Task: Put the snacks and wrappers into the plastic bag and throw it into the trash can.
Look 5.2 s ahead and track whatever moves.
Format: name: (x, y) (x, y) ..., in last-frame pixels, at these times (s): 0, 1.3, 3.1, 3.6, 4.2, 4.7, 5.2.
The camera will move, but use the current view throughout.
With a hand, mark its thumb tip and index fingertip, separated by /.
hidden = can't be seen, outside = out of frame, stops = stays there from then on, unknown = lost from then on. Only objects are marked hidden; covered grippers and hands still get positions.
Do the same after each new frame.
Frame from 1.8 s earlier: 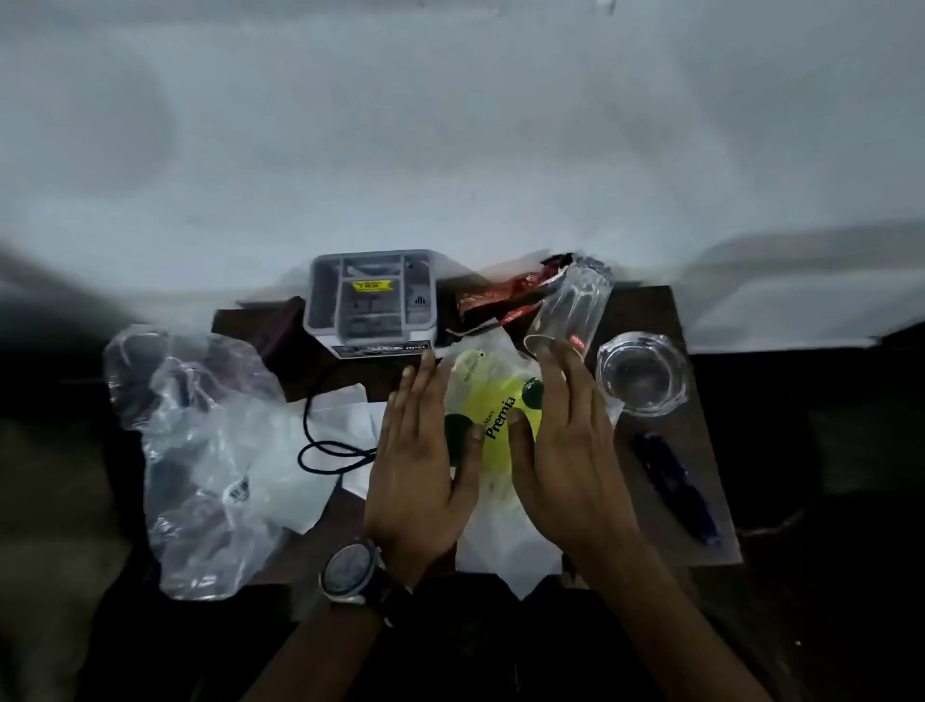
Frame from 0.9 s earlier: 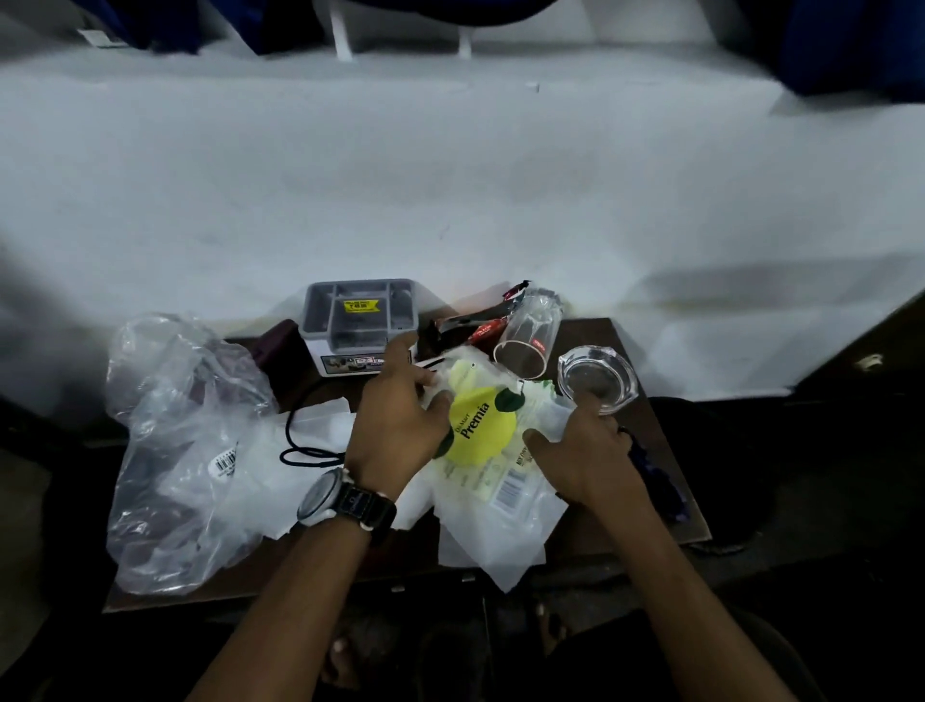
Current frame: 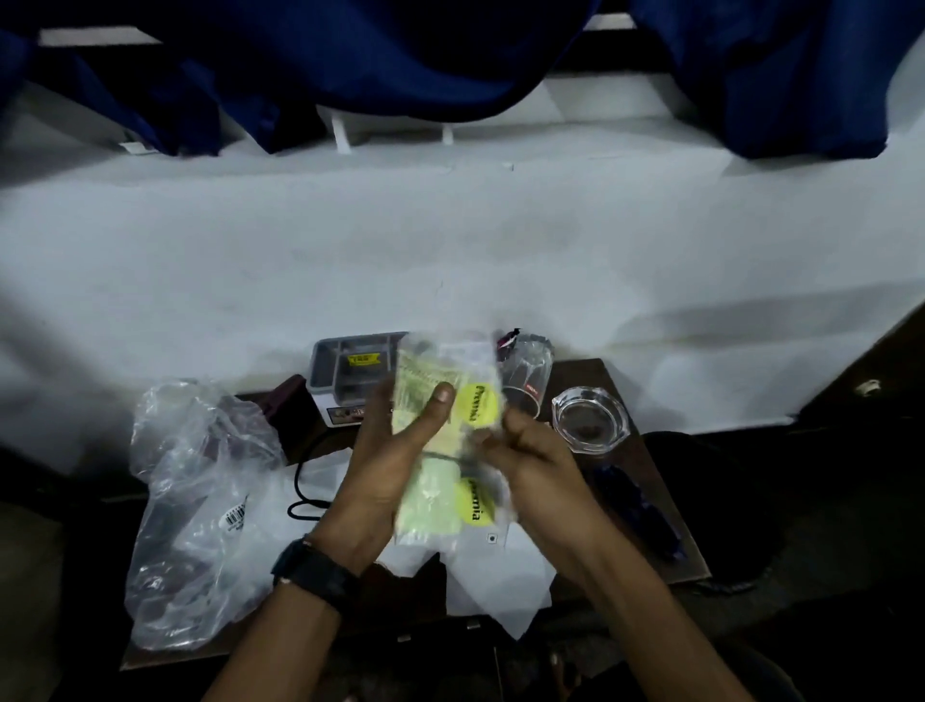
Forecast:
yellow and clear Premia snack packet: (449, 446) (379, 468) hidden hidden (370, 463) (402, 474) (407, 462)
red foil snack wrapper: (506, 344) (506, 344) hidden hidden (424, 488) (427, 485) (431, 448)
clear plastic bag: (202, 510) (202, 510) (202, 510) (192, 528) (438, 321) (452, 458) (417, 380)
left hand: (454, 394)/(425, 369) (390, 407)/(385, 397) unknown
right hand: (471, 439)/(455, 409) (407, 469)/(381, 457) (138, 471)/(186, 385) (223, 494)/(225, 437) (494, 281)/(449, 264) (428, 442)/(406, 438) (483, 390)/(482, 398)

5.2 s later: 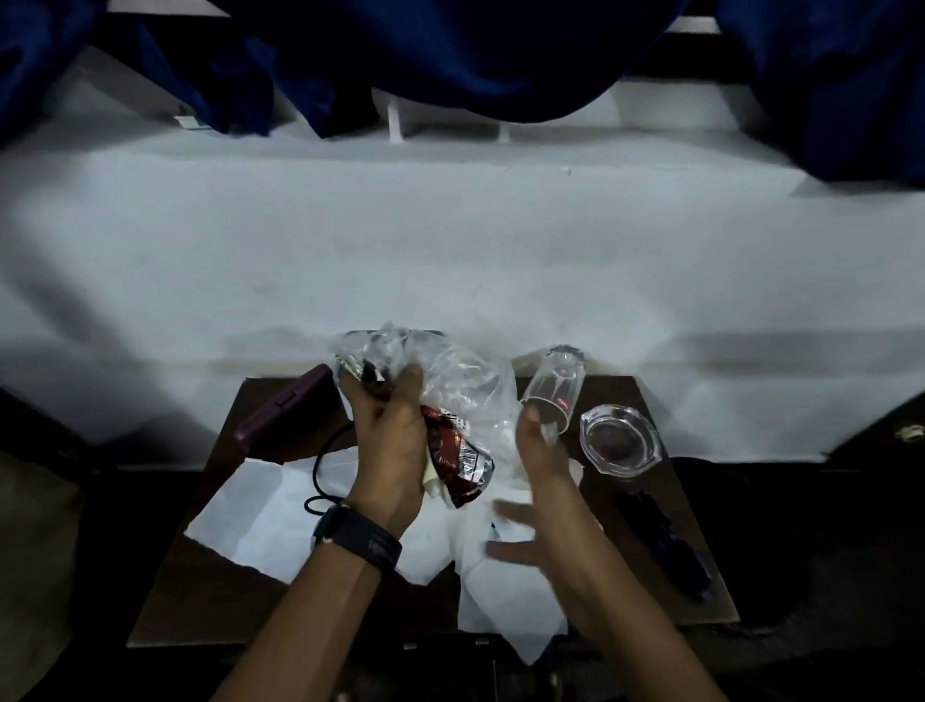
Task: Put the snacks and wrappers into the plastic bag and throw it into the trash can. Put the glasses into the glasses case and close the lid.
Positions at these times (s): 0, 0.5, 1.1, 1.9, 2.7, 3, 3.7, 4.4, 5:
yellow and clear Premia snack packet: (429, 466) (466, 489) (524, 473) hidden hidden hidden hidden hidden hidden
red foil snack wrapper: (455, 454) (482, 490) (559, 486) hidden hidden hidden hidden hidden hidden
clear plastic bag: (448, 384) (479, 397) (527, 387) (752, 496) (675, 531) (668, 528) (685, 532) hidden hidden
maroon glasses case: (283, 407) (283, 407) (283, 407) (283, 407) (283, 407) (283, 407) (283, 407) (283, 407) (298, 395)
left hand: (420, 369)/(375, 346) (473, 411)/(497, 411) (515, 395)/(511, 361) (707, 547)/(692, 459) (749, 539)/(735, 466) (747, 530)/(731, 464) (684, 498)/(669, 443) (317, 393)/(308, 355) (290, 436)/(277, 394)
right hand: (525, 404)/(517, 410) (490, 432)/(477, 380) (532, 439)/(540, 386) (761, 507)/(760, 487) (662, 546)/(670, 520) (669, 560)/(662, 523) (698, 524)/(711, 493) (509, 397)/(497, 390) (462, 431)/(448, 423)

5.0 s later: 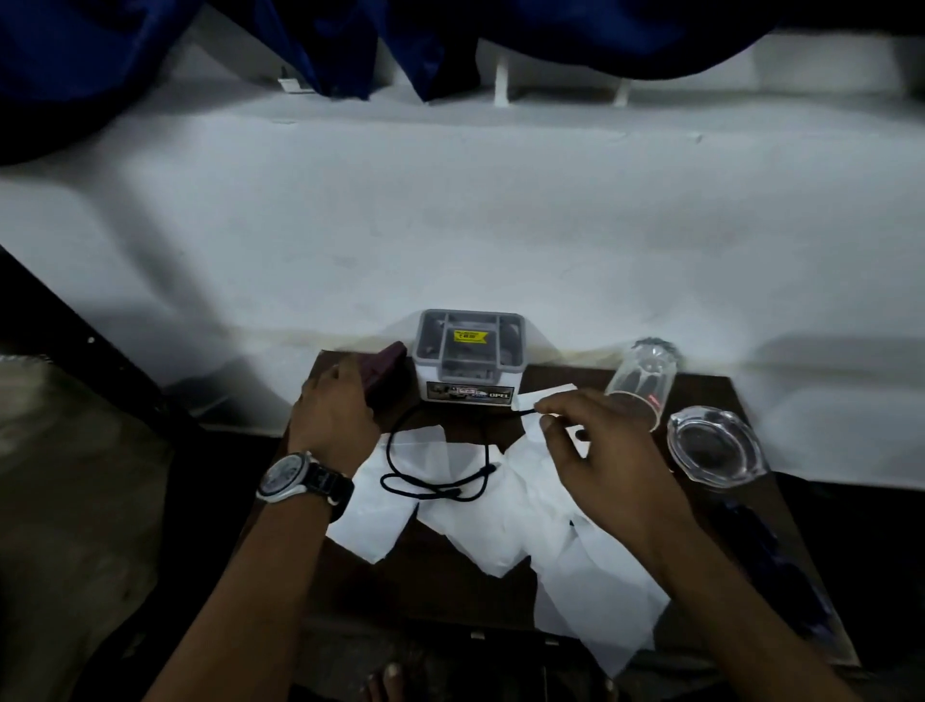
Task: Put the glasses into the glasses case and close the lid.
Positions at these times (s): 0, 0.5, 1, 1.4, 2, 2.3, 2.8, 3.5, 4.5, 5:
maroon glasses case: (379, 371) (391, 379) (467, 373) (537, 398) (543, 383) (555, 389) (565, 394) (584, 416) (589, 413) (602, 419)
blue sunglasses: (775, 570) (775, 570) (775, 570) (775, 570) (775, 570) (775, 570) hidden hidden (740, 549) (656, 404)
left hand: (368, 411)/(357, 368) (402, 415)/(362, 374) (457, 377)/(391, 316) (539, 408)/(486, 353) (549, 392)/(496, 342) (531, 390)/(491, 344) (514, 440)/(503, 353) (500, 384)/(487, 344) (519, 381)/(502, 351) (540, 387)/(530, 363)
right hand: (552, 422)/(537, 412) (553, 426)/(537, 414) (547, 406)/(545, 365) (560, 432)/(554, 384) (577, 432)/(570, 378) (571, 405)/(567, 358) (641, 373)/(629, 364) (682, 354)/(639, 407) (744, 524)/(738, 505) (630, 418)/(631, 372)

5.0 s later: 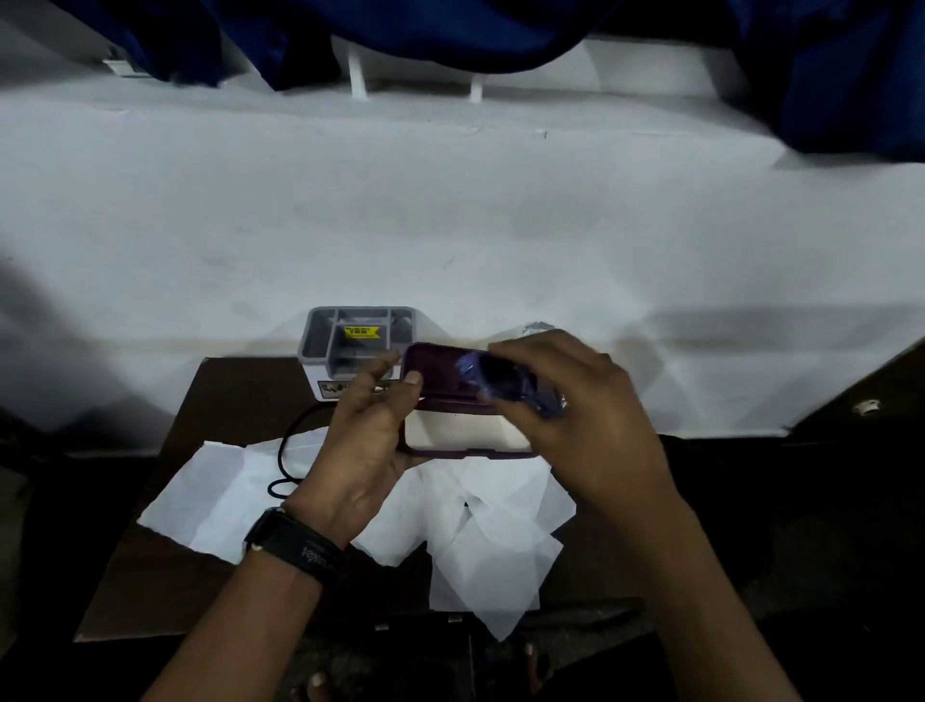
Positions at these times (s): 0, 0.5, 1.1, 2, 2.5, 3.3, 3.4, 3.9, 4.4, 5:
maroon glasses case: (465, 401) (467, 394) (464, 390) (461, 383) (461, 384) (466, 379) (463, 387) (464, 383) (453, 380) (327, 404)
blue sunglasses: (509, 382) (451, 409) (470, 424) (462, 409) (462, 410) (465, 406) (462, 414) hidden hidden hidden
left hand: (418, 376)/(411, 354) (415, 373)/(425, 358) (408, 366)/(412, 349) (403, 364)/(411, 345) (426, 391)/(406, 337) (391, 328)/(429, 338) (373, 327)/(429, 345) (419, 382)/(384, 345) (400, 371)/(370, 344) (318, 447)/(300, 341)
right hand: (491, 397)/(487, 354) (453, 430)/(444, 368) (482, 417)/(475, 396) (516, 347)/(514, 332) (513, 360)/(505, 347) (548, 331)/(509, 339) (563, 326)/(504, 348) (520, 365)/(503, 371) (501, 369)/(506, 351) (357, 418)/(378, 340)

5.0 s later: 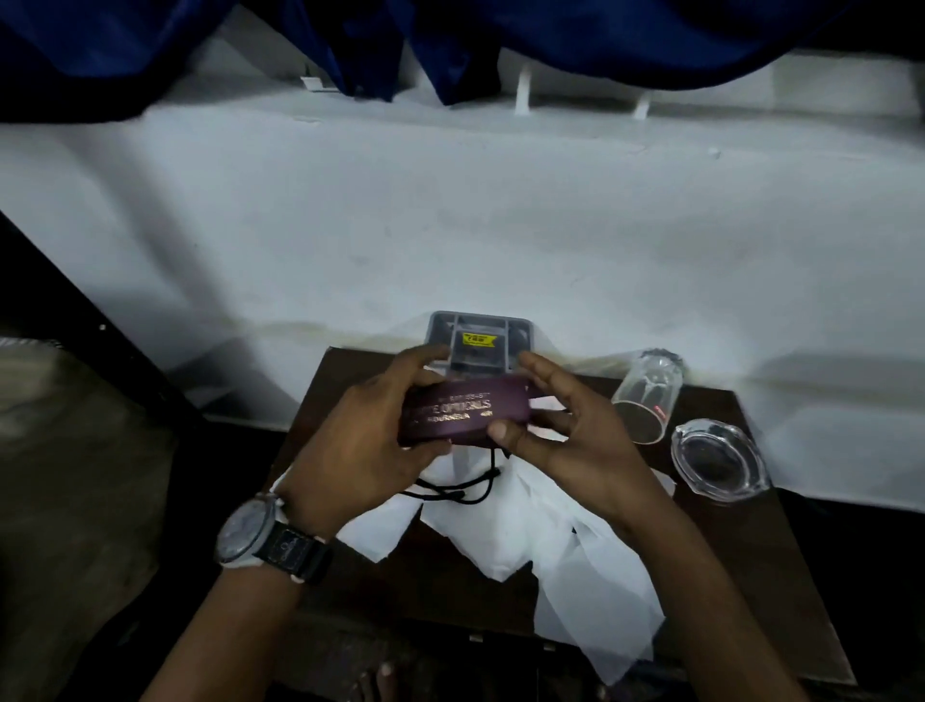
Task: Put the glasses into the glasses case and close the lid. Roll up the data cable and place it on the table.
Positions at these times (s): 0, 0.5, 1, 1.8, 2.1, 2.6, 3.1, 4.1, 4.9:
maroon glasses case: (464, 410) (373, 374) (386, 376) (358, 373) stops
black data cable: (460, 482) (460, 482) (460, 482) (455, 469) (457, 470) (446, 381) (519, 283) hidden outside
left hand: (449, 450)/(448, 346) (346, 404)/(360, 330) (365, 410)/(374, 338) (436, 513)/(447, 454) (429, 481)/(452, 444) (446, 292)/(399, 194) outside unknown
right hand: (495, 429)/(517, 353) (566, 365)/(585, 329) (552, 369)/(563, 340) (524, 431)/(521, 416) (524, 427)/(519, 411) (485, 381)/(467, 382) outside unknown

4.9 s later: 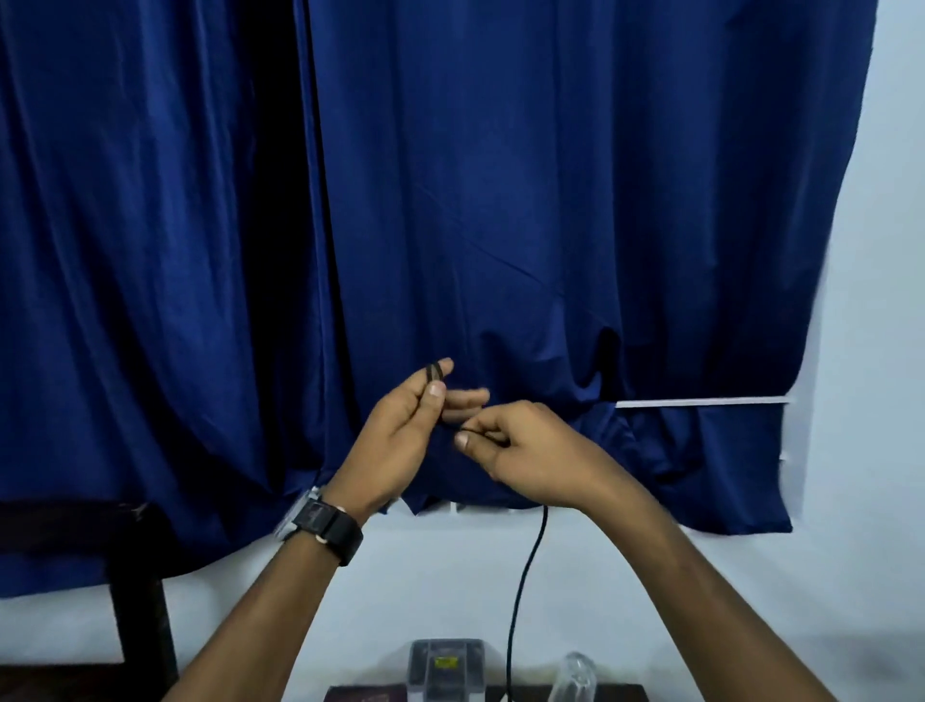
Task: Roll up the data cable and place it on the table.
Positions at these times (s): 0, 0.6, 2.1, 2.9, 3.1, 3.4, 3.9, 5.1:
black data cable: (484, 441) (416, 405) (436, 452) (440, 456) (436, 444) (432, 466) (459, 492) (460, 499)
left hand: (439, 380)/(461, 365) (396, 359)/(442, 361) (424, 396)/(448, 459) (429, 407)/(473, 465) (398, 391)/(435, 442) (405, 412)/(424, 461) (450, 445)/(432, 425) (433, 453)/(430, 445)
right hand: (458, 436)/(469, 467) (443, 437)/(463, 468) (451, 451)/(424, 461) (479, 409)/(477, 419) (472, 434)/(449, 443) (451, 458)/(429, 470) (486, 468)/(469, 468) (486, 508)/(493, 473)

